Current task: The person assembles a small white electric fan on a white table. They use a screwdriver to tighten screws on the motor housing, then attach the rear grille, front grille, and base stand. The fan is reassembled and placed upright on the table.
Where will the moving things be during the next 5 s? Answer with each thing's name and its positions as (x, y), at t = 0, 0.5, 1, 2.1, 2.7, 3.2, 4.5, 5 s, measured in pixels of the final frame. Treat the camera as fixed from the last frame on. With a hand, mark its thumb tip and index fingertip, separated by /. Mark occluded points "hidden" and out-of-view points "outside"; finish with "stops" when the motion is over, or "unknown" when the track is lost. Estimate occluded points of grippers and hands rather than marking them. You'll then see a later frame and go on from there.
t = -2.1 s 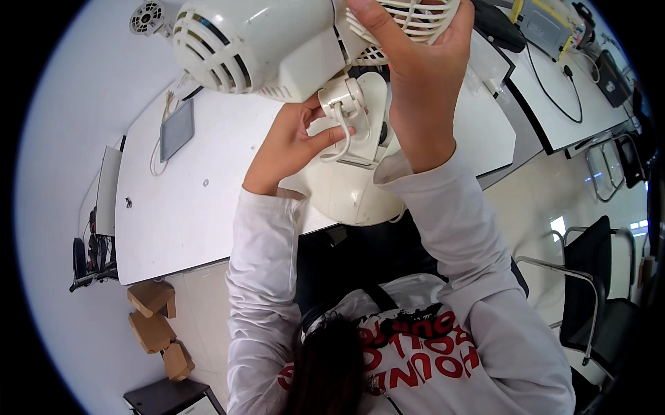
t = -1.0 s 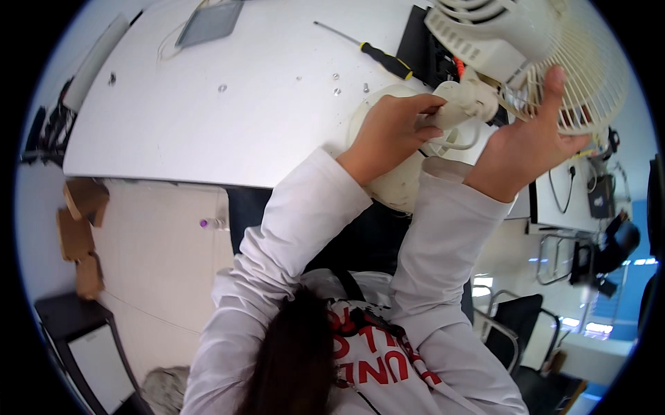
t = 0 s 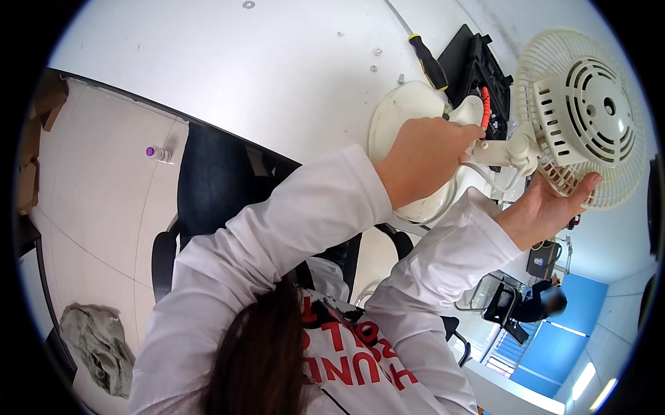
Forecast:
white fan head with motor housing and grille: (578, 114) (577, 119) (575, 114) (550, 121) (571, 158) (575, 159) (565, 127) (544, 126)
white fan base stand: (418, 148) (416, 147) (420, 149) (431, 168) (431, 164) (437, 168) (435, 188) (428, 176)
left hand: (462, 156)/(475, 136) (468, 159)/(475, 133) (472, 164)/(475, 140) (452, 155)/(461, 130) (440, 145)/(446, 112) (442, 146)/(455, 115) (431, 173)/(449, 136) (444, 168)/(456, 138)
right hand: (596, 177)/(596, 164) (588, 173)/(581, 147) (584, 163)/(579, 142) (573, 173)/(577, 159) (587, 177)/(585, 156) (585, 175)/(583, 153) (587, 189)/(590, 160) (581, 190)/(581, 159)

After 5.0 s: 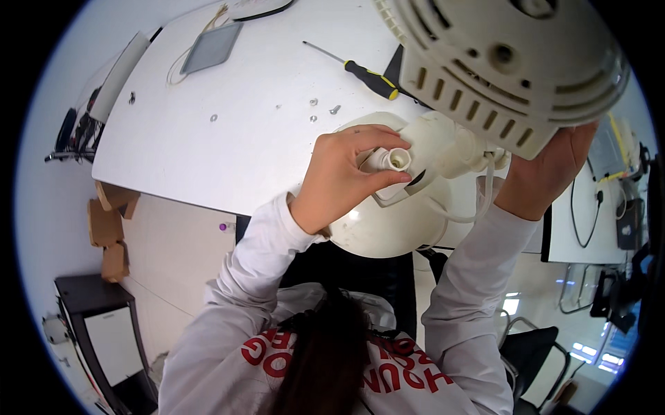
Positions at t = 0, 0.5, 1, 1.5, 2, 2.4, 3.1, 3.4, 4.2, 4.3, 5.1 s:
white fan head with motor housing and grille: (504, 62) (462, 17) outside outside outside outside outside (379, 20) (359, 26) (363, 24) hidden
white fan base stand: (384, 195) (355, 179) (351, 180) (345, 180) (350, 179) (344, 179) (345, 177) (347, 178) (355, 182) stops
left hand: (402, 179)/(402, 143) (379, 157)/(386, 125) (365, 152)/(378, 122) (367, 157)/(378, 124) (371, 157)/(379, 125) (369, 154)/(380, 119) (387, 152)/(381, 120) (383, 158)/(379, 128) (383, 159)/(378, 126) (383, 159)/(379, 127) (388, 162)/(381, 132)
right hand: (598, 113)/(579, 69) (572, 75)/(545, 32) (534, 44)/(497, 7) (515, 34)/(489, 10) (494, 19)/outside (487, 11)/outside (455, 11)/outside (455, 16)/(409, 2) (465, 18)/outside (456, 15)/outside unknown

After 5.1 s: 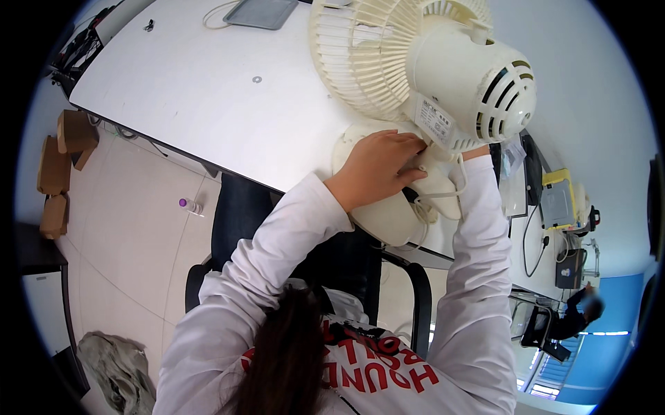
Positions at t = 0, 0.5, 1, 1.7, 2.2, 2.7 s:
white fan head with motor housing and grille: hidden hidden hidden (444, 65) (468, 76) (499, 97)
white fan base stand: (390, 187) (391, 187) (391, 187) (392, 186) (392, 182) (384, 174)
left hand: (422, 176)/(421, 151) (408, 179)/(418, 148) (422, 172)/(424, 150) (425, 174)/(432, 152) (422, 175)/(428, 150) (378, 159)/(381, 125)

